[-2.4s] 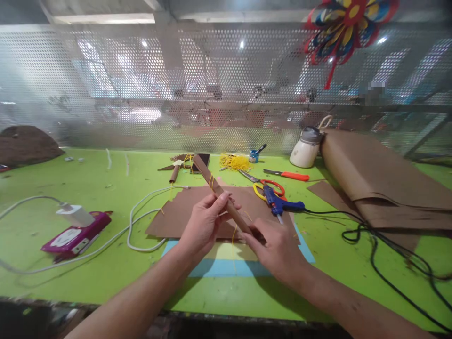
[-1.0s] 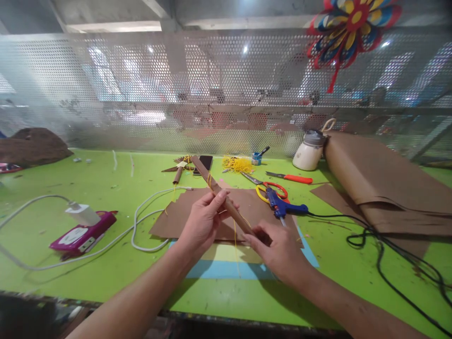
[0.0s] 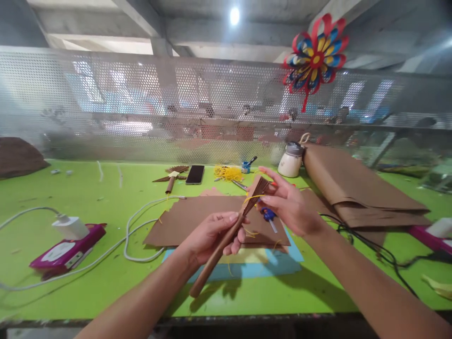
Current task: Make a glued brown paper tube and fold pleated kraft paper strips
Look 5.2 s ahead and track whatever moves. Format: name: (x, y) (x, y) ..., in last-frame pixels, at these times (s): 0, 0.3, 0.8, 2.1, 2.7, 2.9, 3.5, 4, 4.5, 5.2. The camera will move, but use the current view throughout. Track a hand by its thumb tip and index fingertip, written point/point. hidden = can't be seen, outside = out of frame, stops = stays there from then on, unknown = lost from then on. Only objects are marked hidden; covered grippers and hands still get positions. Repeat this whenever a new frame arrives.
pleated brown paper strip with yellow string: (234, 229) (232, 236) (227, 227) (217, 218) (231, 231) (229, 229) (209, 206) (225, 209) (229, 214) (213, 201)
left hand: (240, 218)/(248, 225) (239, 216)/(248, 222) (234, 212)/(244, 218) (224, 203)/(231, 206) (232, 229)/(247, 234) (232, 225)/(246, 229) (217, 195)/(221, 197) (231, 208)/(232, 206) (236, 215)/(237, 214) (217, 192)/(222, 194)
right hand: (262, 197)/(258, 170) (255, 190)/(251, 175) (256, 201)/(244, 183) (309, 166)/(316, 156) (282, 201)/(270, 192) (288, 184)/(283, 182) (322, 165)/(324, 159) (317, 170)/(310, 157) (277, 187)/(273, 186) (239, 244)/(233, 249)

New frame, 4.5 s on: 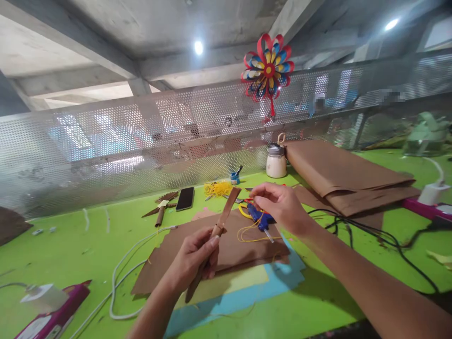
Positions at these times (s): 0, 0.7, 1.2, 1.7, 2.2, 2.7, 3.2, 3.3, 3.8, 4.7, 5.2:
pleated brown paper strip with yellow string: (214, 240) (195, 230) (193, 233) (188, 236) (188, 238) (182, 234) (202, 243) (204, 244) (206, 250) (204, 242) (188, 236)
left hand: (221, 240)/(224, 237) (196, 220)/(204, 219) (191, 219)/(199, 215) (184, 217)/(192, 217) (194, 220)/(192, 218) (185, 220)/(190, 211) (207, 232)/(217, 221) (211, 235)/(220, 224) (212, 240)/(225, 231) (209, 230)/(210, 237) (193, 221)/(195, 224)
right hand: (255, 200)/(251, 200) (232, 271)/(227, 278) (228, 286)/(220, 288) (224, 295)/(222, 309) (226, 309)/(221, 318) (240, 263)/(237, 269) (214, 195)/(219, 199) (209, 190)/(218, 193) (224, 184)/(228, 189) (216, 215)/(222, 223) (210, 268)/(205, 270)

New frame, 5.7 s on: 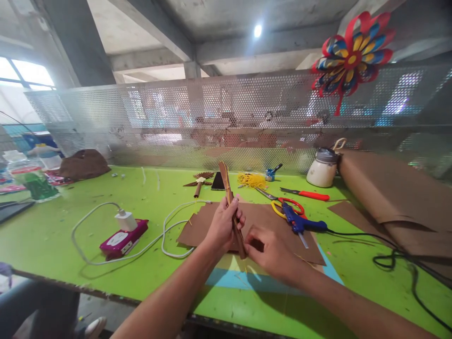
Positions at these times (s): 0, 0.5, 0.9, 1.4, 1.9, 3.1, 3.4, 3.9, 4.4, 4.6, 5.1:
pleated brown paper strip with yellow string: (232, 209) (232, 209) (231, 212) (235, 211) (235, 209) (227, 195) (226, 198) (240, 204) (243, 230) (246, 232) (247, 240)
left hand: (240, 198)/(236, 202) (232, 195)/(236, 197) (233, 196)/(237, 197) (239, 199)/(242, 198) (233, 195)/(241, 195) (234, 189)/(235, 189) (233, 189)/(234, 187) (233, 218)/(234, 211) (251, 243)/(251, 224) (254, 246)/(251, 236) (253, 243)/(251, 247)
right hand: (248, 247)/(248, 251) (248, 240)/(252, 245) (245, 236)/(241, 245) (313, 150)/(297, 142) (243, 260)/(240, 272) (246, 220)/(240, 206) (232, 230)/(236, 243) (260, 231)/(258, 234) (280, 249)/(285, 249) (284, 252)/(290, 252) (292, 254)/(293, 251)

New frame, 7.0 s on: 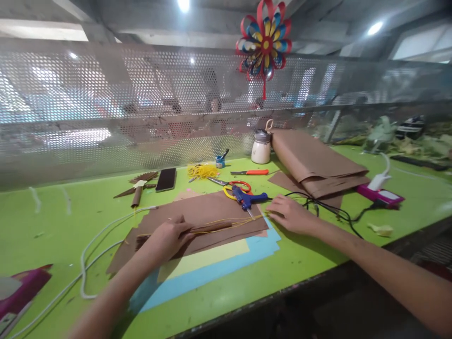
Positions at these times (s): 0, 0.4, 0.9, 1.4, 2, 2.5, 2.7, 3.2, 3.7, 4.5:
pleated brown paper strip with yellow string: (187, 233) (186, 231) (187, 236) (181, 238) (156, 250) stops
rectangular kraft paper sheet: (288, 183) (288, 183) (288, 183) (288, 183) (301, 188) (304, 189) (305, 188) (279, 148) (232, 172) (198, 262)
left hand: (192, 232)/(192, 232) (193, 234)/(195, 231) (196, 237)/(198, 229) (199, 242)/(198, 231) (193, 226)/(193, 219) (192, 223)/(192, 218) (191, 222)/(190, 219) (187, 219)/(189, 213) (197, 216)/(191, 187) (195, 226)/(206, 223)
right hand: (270, 212)/(266, 212) (271, 190)/(267, 191) (263, 192)/(260, 194) (278, 176)/(278, 179) (272, 183)/(274, 178) (269, 180)/(271, 175) (272, 175)/(275, 171) (281, 136)/(281, 142) (249, 160)/(245, 159) (251, 289)/(238, 295)

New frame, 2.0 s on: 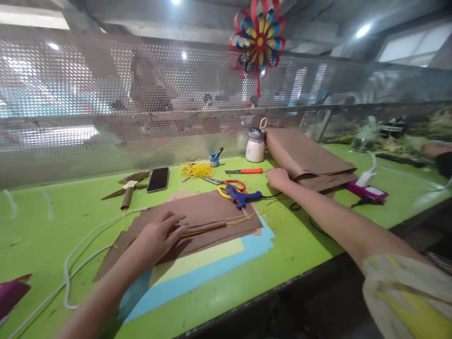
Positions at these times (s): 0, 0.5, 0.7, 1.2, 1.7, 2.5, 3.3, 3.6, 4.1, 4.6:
rectangular kraft paper sheet: (295, 186) (299, 187) (300, 187) (273, 146) (215, 179) (186, 276) (197, 248) (197, 284) outside (204, 327)
left hand: (188, 227)/(187, 220) (186, 224)/(186, 219) (185, 223)/(185, 220) (182, 221)/(184, 214) (191, 218)/(185, 187) (189, 227)/(201, 224) (194, 224)/(207, 223) (197, 226)/(209, 225) (223, 236)/(230, 245) (226, 231)/(231, 242)
right hand: (268, 181)/(269, 176) (264, 179)/(266, 174) (267, 174)/(270, 170) (276, 135)/(276, 141) (244, 159)/(240, 158) (246, 290)/(234, 297) (230, 248)/(230, 255) (236, 322)/(223, 332) (247, 287)/(230, 289) (246, 277)/(230, 278)

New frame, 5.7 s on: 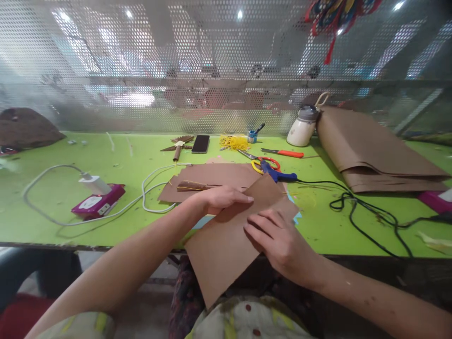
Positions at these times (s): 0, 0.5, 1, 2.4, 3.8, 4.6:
rectangular kraft paper sheet: (237, 234) (238, 229) (237, 226) (253, 235) (252, 230) (249, 218)
left hand: (258, 202)/(260, 205) (251, 195)/(256, 200) (246, 188)/(249, 195) (241, 210)/(247, 203) (195, 243)/(218, 228) (208, 230)/(209, 232)
right hand: (260, 236)/(245, 228) (295, 210)/(278, 195) (286, 194)/(287, 178) (315, 236)/(292, 232) (317, 237)/(290, 230) (299, 226)/(294, 228)

